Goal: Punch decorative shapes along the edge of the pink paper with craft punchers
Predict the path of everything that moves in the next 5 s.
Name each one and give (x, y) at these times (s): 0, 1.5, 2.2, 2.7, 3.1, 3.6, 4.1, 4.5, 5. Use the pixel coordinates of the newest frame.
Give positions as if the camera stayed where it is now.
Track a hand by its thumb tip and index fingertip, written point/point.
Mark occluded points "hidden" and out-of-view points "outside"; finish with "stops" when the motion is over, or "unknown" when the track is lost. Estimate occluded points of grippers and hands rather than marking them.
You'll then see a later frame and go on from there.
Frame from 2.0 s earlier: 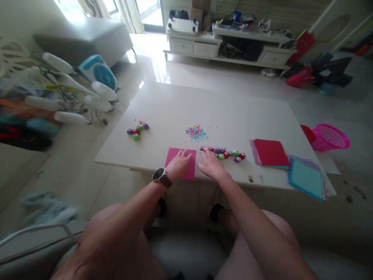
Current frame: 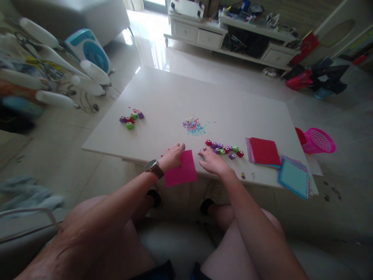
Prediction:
pink paper sheet: (180, 168) (181, 171) (182, 170) (183, 171) (183, 171) (185, 175) (185, 172) stops
purple craft punch: (204, 151) (201, 156) (202, 156) (201, 156) (201, 157) (199, 161) stops
left hand: (179, 163)/(184, 153) (181, 161)/(190, 159) (185, 157)/(192, 157) (185, 158)/(192, 158) (185, 159)/(193, 158) (188, 164)/(192, 161) (189, 164)/(192, 166) (188, 165)/(190, 168) (188, 166)/(190, 168)

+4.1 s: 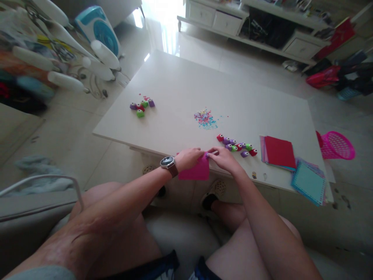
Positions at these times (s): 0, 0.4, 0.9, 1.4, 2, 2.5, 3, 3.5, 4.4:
left hand: (198, 158)/(201, 160) (197, 159)/(199, 162) (197, 160)/(198, 162) (206, 154)/(198, 161) (197, 159)/(197, 160) (198, 162)/(198, 161) (196, 161)/(195, 159) (195, 160)/(195, 160) (196, 157)/(200, 155)
right hand: (208, 154)/(206, 154) (210, 153)/(208, 154) (208, 153)/(207, 154) (207, 154)/(209, 152) (207, 154)/(207, 153) (213, 153)/(209, 151) (219, 157)/(210, 153) (215, 151)/(210, 144) (213, 157)/(212, 158)

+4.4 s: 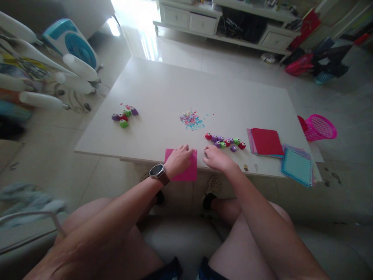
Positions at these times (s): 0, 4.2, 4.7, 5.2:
pink paper sheet: (181, 165) (182, 155) stops
green craft punch: (124, 124) (184, 182) (180, 185) (184, 177)
right hand: (204, 157)/(204, 157) (186, 181)/(182, 182) (184, 182)/(175, 185) (185, 174)/(180, 176)

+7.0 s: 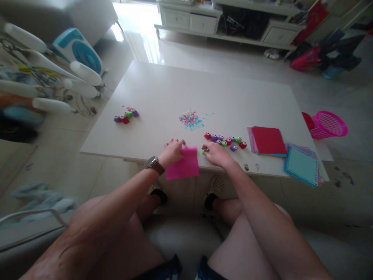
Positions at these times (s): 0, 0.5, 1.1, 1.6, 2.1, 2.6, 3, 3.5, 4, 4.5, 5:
green craft punch: (205, 151) (204, 150) (203, 150) (202, 149) (202, 149) (200, 152) stops
left hand: (184, 158)/(185, 147) (184, 159)/(188, 148) (186, 160)/(190, 150) (186, 160)/(190, 151) (187, 160)/(191, 150) (187, 160)/(192, 150) (185, 160)/(190, 158) stops

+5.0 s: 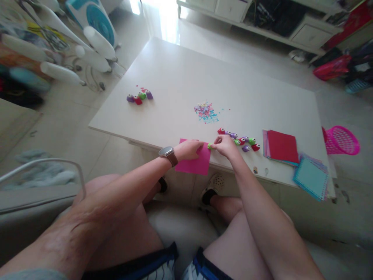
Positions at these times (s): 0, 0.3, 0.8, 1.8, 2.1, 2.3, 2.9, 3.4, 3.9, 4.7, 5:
pink paper sheet: (194, 157) (193, 157) (192, 156) (192, 157) (192, 157) (191, 157) (194, 151) (194, 152) (185, 147) stops
green craft punch: (210, 146) (210, 146) (214, 146) hidden hidden hidden hidden (231, 148) stops
purple craft punch: (131, 98) (131, 98) (131, 98) (131, 98) (131, 98) (131, 98) (131, 98) (131, 98) (131, 98) (131, 98) (125, 107)
left hand: (196, 153)/(199, 152) (195, 154)/(199, 152) (195, 154)/(199, 152) (193, 154)/(197, 152) (193, 154)/(197, 152) (193, 153)/(197, 153) (203, 135)/(199, 143) (206, 128)/(199, 142) (205, 118)/(199, 132) (136, 112)/(134, 99) (129, 110)/(128, 104)
right hand: (210, 146)/(213, 146) (210, 147)/(213, 146) (215, 144)/(216, 143) (221, 149)/(213, 146) (220, 144)/(214, 136) (219, 146)/(215, 147) (214, 147)/(213, 147) (204, 155)/(202, 154) (195, 145)/(192, 146) (194, 150)/(191, 150) (204, 136)/(202, 137)

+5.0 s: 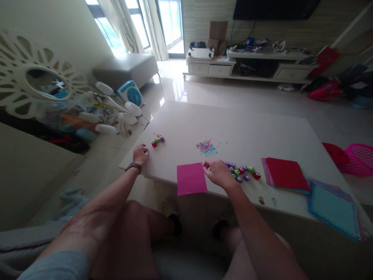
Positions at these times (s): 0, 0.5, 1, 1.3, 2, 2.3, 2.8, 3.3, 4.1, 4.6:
purple craft punch: (145, 150) (201, 170) (176, 152) (156, 152) stops
red craft punch: (154, 145) (154, 145) (154, 145) (154, 145) (175, 153) (198, 163) (204, 167) (209, 170) stops
left hand: (148, 151)/(147, 146) (204, 166)/(202, 162) (176, 156)/(179, 151) (158, 154)/(156, 146) (173, 157)/(178, 156) (200, 164)/(197, 160) (192, 150)/(190, 165) (196, 160)/(196, 167) (192, 174)/(197, 166) (193, 175)/(201, 169)
right hand: (205, 168)/(203, 169) (208, 174)/(206, 168) (199, 171)/(197, 169) (198, 171)/(197, 170) (214, 168)/(213, 169) (202, 172)/(200, 164) (200, 168)/(199, 166) (208, 174)/(205, 173) (212, 176)/(207, 174) (213, 175)/(208, 174)

